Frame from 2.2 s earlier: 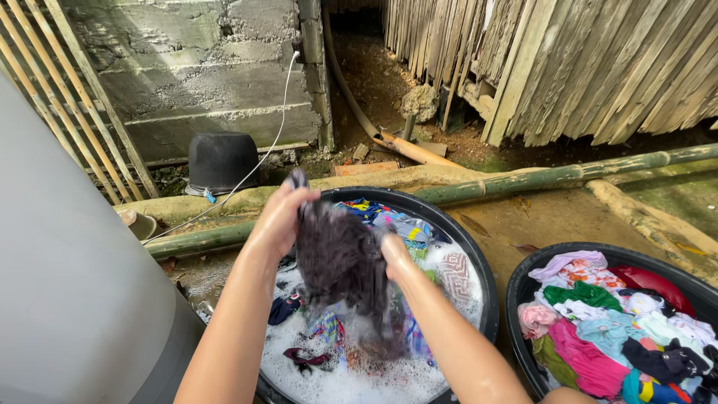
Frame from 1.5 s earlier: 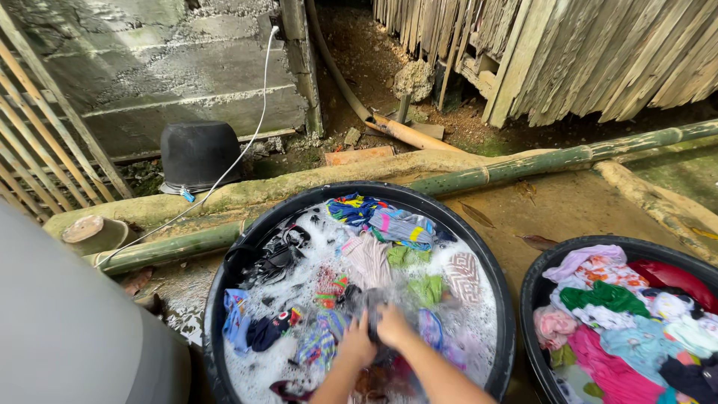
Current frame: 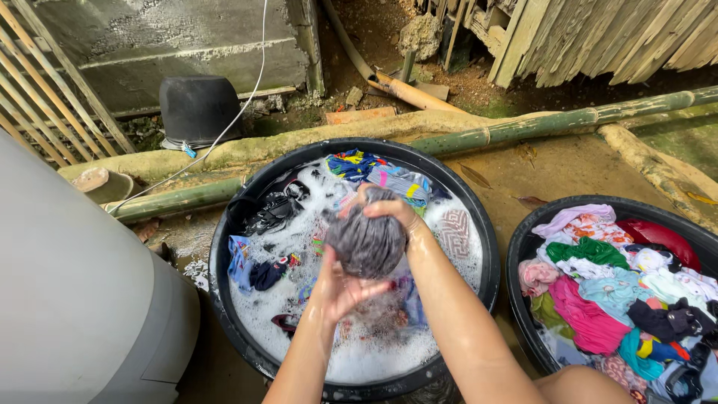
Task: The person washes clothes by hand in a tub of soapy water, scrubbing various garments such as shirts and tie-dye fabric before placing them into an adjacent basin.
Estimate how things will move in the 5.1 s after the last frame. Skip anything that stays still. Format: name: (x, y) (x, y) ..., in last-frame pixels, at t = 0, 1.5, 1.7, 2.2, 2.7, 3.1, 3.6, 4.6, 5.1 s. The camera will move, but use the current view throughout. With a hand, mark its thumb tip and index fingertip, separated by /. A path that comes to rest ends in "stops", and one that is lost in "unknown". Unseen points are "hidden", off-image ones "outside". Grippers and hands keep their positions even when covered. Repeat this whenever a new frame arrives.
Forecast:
dark gray patterned garment: (366, 241) (610, 272) stops
blue and purple striped garment: (413, 303) (413, 303) (413, 303) (385, 293) (379, 269) (370, 291) (367, 238) (357, 282) (356, 263)
left hand: (347, 247)/(367, 240) (547, 246)/(520, 213) (478, 232)/(455, 206) (353, 284)/(354, 268) (349, 277)/(341, 258) (379, 322)/(379, 303) (360, 199)/(358, 209) (330, 296)/(328, 267) (370, 290)/(354, 260)
right hand: (375, 203)/(369, 199) (589, 234)/(640, 230) (492, 231)/(525, 212) (375, 264)/(373, 265) (413, 248)/(420, 231) (388, 311)/(396, 298) (374, 273)/(374, 262) (344, 273)/(349, 264) (348, 252)/(349, 247)

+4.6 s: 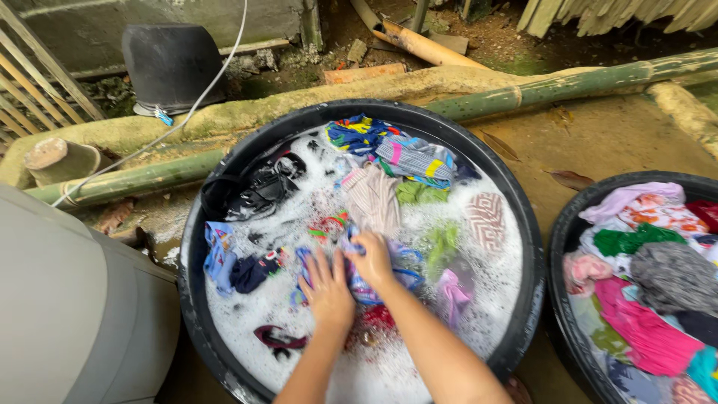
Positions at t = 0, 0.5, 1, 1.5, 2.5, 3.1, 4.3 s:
blue and purple striped garment: (365, 273) (365, 258) (393, 243) (380, 218) outside stops
lilac tie-dye shirt: (453, 294) (453, 294) (453, 294) (453, 294) hidden (412, 312) (397, 209)
left hand: (333, 284)/(331, 250) (381, 284)/(362, 247) (368, 185)/(386, 177) (402, 189)/(397, 204) (585, 239)/(550, 185) (373, 289)/(375, 267) (379, 253)/(381, 264)
right hand: (350, 255)/(355, 245) (355, 238)/(356, 231) (435, 215)/(389, 211) (364, 255)/(371, 240) (602, 243)/(683, 206) (377, 243)/(379, 246) (422, 94)/(414, 111)

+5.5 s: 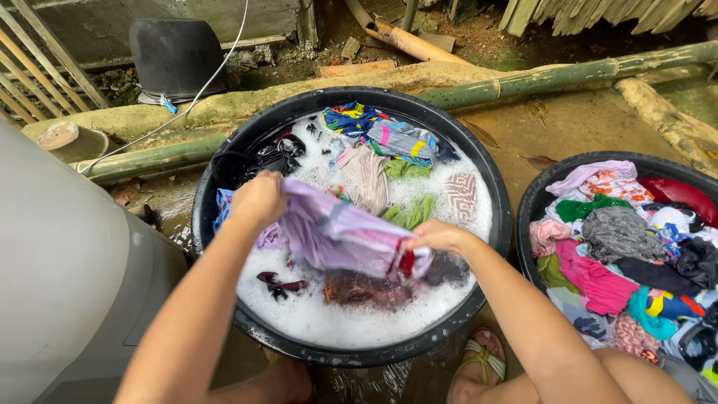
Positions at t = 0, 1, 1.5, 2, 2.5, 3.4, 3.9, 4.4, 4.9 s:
lilac tie-dye shirt: (342, 233) (317, 223) (335, 230) (323, 231) (327, 237) (292, 200) (358, 229) (382, 247) (363, 181)
left hand: (284, 206)/(284, 192) (364, 200)/(364, 201) (297, 225)/(288, 195) (336, 268)/(331, 243) (330, 238)/(337, 237) (218, 142)/(228, 142) (339, 235)/(321, 214) (359, 261)/(356, 246) (366, 231)/(353, 188)
right hand: (409, 250)/(412, 249) (380, 190)/(368, 176) (381, 229)/(382, 194) (353, 271)/(351, 243) (349, 189)/(334, 170) (359, 167)/(355, 162) (366, 230)/(383, 208) (369, 261)/(385, 252) (368, 136)/(390, 134)

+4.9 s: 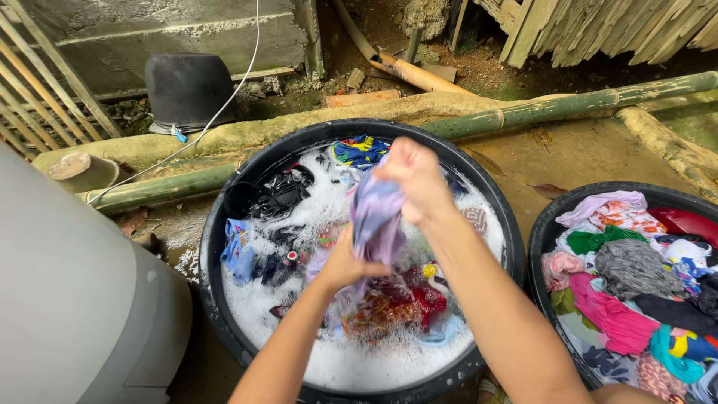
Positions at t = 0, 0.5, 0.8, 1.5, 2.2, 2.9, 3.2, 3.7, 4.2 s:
lilac tie-dye shirt: (376, 219) (368, 212) (387, 258) (389, 258) (586, 198) (688, 282) stops
red garment: (421, 299) (421, 299) (421, 299) (421, 299) (421, 299) (421, 299) (401, 288) (389, 258) (415, 263)
left hand: (378, 267)/(363, 222) (347, 204)/(355, 199) (373, 280)/(367, 265) (395, 278)/(400, 260) (502, 203)/(479, 196) (420, 217)/(399, 202) (349, 267)/(332, 253) (368, 284)/(361, 252) (377, 288)/(364, 266)
right hand: (380, 175)/(402, 173) (409, 217)/(398, 216) (415, 222)/(392, 219) (361, 235)/(357, 243) (641, 168)/(623, 169) (464, 238)/(491, 214) (399, 294)/(429, 267) (400, 218)/(399, 226) (383, 268)/(402, 255)

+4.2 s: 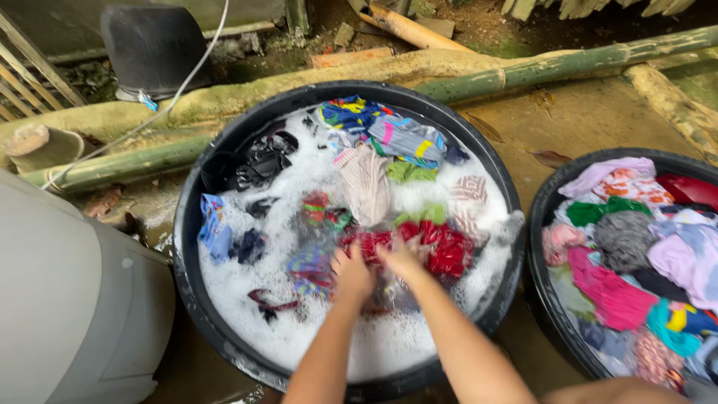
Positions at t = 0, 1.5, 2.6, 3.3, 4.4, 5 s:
red garment: (413, 247) (369, 204) (375, 273) (543, 167) (654, 214) (654, 214)
left hand: (372, 270)/(358, 247) (335, 195)/(335, 189) (447, 321)/(428, 320) (523, 142)/(513, 146) (598, 270)/(626, 232) (597, 267)/(626, 239)
right hand: (378, 248)/(398, 233) (417, 178)/(408, 173) (346, 263)/(333, 256) (628, 123)/(611, 128) (599, 282)/(641, 239) (600, 259)/(649, 221)

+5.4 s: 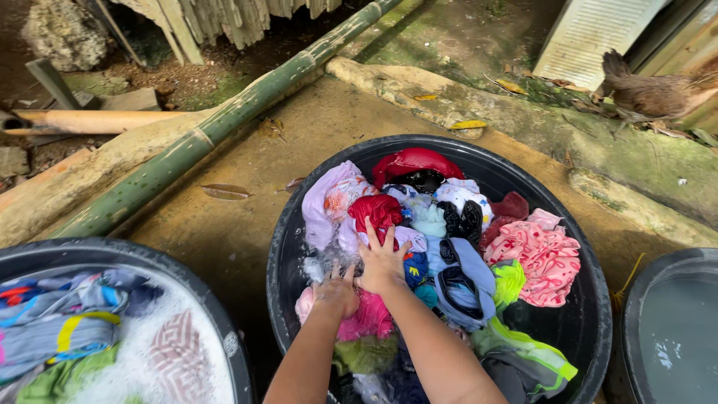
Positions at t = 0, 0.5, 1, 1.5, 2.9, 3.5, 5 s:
left hand: (357, 294)/(352, 261) (267, 360)/(251, 305) outside/(114, 392) outside outside outside outside
right hand: (355, 282)/(358, 238) (288, 312)/(271, 253) (206, 358)/(193, 324) outside outside/(185, 382) outside outside

